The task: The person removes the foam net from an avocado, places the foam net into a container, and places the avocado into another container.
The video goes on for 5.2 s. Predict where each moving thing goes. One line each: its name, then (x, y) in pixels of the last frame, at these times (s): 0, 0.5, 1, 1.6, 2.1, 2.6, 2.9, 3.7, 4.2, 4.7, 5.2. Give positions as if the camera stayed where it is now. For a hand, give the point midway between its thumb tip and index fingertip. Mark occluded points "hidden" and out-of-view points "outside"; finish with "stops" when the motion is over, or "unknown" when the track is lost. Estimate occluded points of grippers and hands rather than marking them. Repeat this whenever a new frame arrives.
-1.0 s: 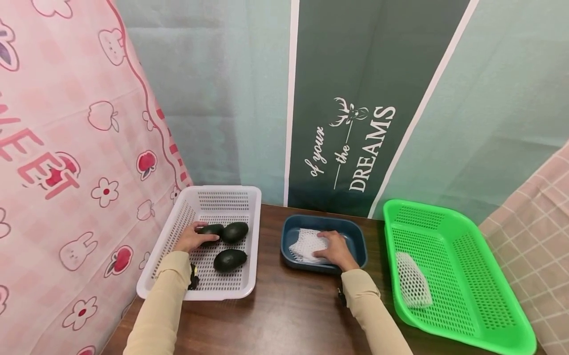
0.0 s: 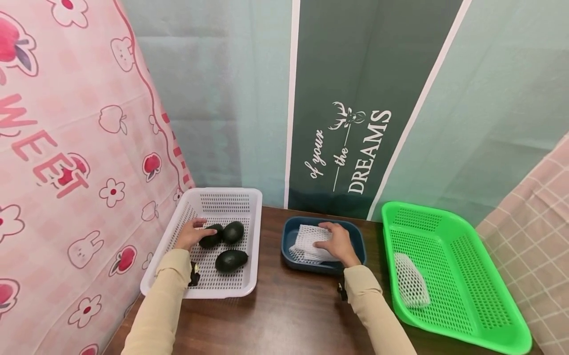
left hand: (213, 230) (213, 223) (219, 211) (231, 199) (241, 196) (257, 200) (270, 202) (298, 214) (319, 226) (337, 235) (348, 249)
right hand: (323, 237) (323, 229) (325, 218) (340, 209) (353, 208) (368, 214) (378, 220) (402, 232) (416, 239) (424, 242) (431, 243)

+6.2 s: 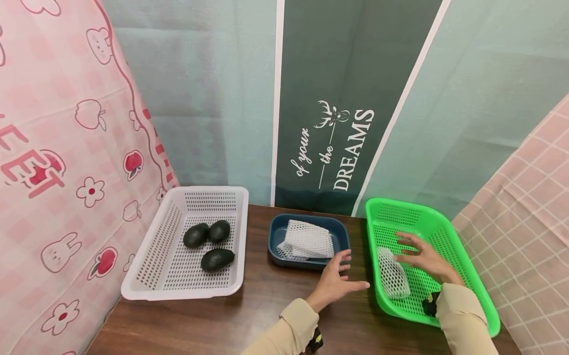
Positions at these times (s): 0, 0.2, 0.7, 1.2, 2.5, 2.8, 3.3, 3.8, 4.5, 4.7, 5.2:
dark green avocado: (394, 276) (394, 276) (394, 276) (394, 276) (393, 275) (393, 274) (394, 272) (395, 268) (397, 260) (398, 259) (401, 255)
white foam net sleeve: (393, 273) (393, 273) (393, 273) (393, 273) (393, 273) (393, 273) (394, 271) (395, 267) (397, 260) (398, 259) (401, 255)
left hand: (367, 269) (373, 272) (384, 278) (392, 282) (395, 288) (395, 289) unknown
right hand: (405, 248) (404, 251) (402, 259) (401, 261) (397, 267) (397, 266) (398, 265) (402, 260) (404, 251) (405, 250) (408, 246)

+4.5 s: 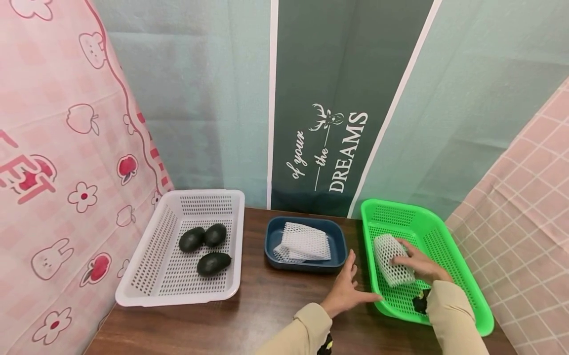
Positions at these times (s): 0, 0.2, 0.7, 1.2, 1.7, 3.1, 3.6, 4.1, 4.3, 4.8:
dark green avocado: (393, 260) (394, 259) (396, 255) (393, 249) (385, 247) (357, 258) (341, 269) (329, 276) (326, 276) (320, 275)
white foam net sleeve: (393, 260) (394, 259) (396, 255) (393, 248) (385, 247) (357, 258) (341, 269) (329, 277) (326, 277) (320, 276)
left hand: (373, 273) (368, 271) (351, 261) (335, 252) (318, 248) (306, 253) (303, 253) (310, 257) (313, 261) (315, 268)
right hand: (399, 252) (400, 250) (403, 246) (401, 240) (391, 239) (359, 251) (342, 263) (330, 272) (327, 274) (323, 272)

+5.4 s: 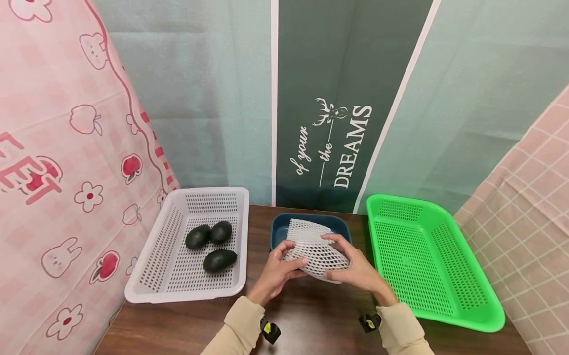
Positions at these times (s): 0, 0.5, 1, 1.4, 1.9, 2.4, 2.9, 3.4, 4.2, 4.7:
dark green avocado: (318, 259) (314, 265) (310, 272) (307, 283) (305, 291) (304, 295) (303, 296) (303, 296) (301, 297) (288, 294)
white foam net sleeve: (318, 259) (314, 266) (310, 273) (308, 283) (306, 292) (304, 295) (305, 297) (305, 297) (306, 298) (312, 296)
left hand: (309, 255) (303, 261) (301, 272) (300, 283) (298, 291) (297, 294) (294, 293) (292, 293) (294, 302) (294, 299)
right hand: (329, 257) (331, 267) (330, 275) (327, 284) (325, 292) (324, 295) (324, 297) (325, 296) (326, 298) (336, 293)

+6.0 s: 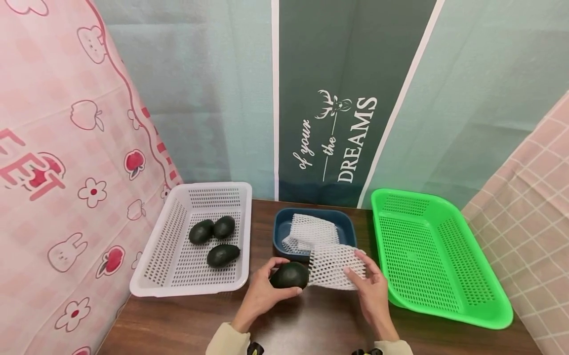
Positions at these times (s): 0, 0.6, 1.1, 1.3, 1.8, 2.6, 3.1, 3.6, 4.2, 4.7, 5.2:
dark green avocado: (289, 277) (262, 262) (228, 252) (212, 251) (191, 249) (190, 253) (191, 259) (191, 264) (192, 267) (190, 270) (191, 274)
white foam net sleeve: (337, 267) (336, 244) (332, 234) (332, 232) (322, 227) (314, 230) (310, 232) (307, 237) stops
left hand: (301, 278) (272, 263) (235, 253) (218, 251) (195, 246) (196, 256) (199, 262) (199, 268) (199, 272) (199, 267) (200, 261)
right hand: (358, 264) (355, 242) (350, 232) (350, 231) (339, 225) (329, 229) (325, 230) (321, 236) (320, 239) stops

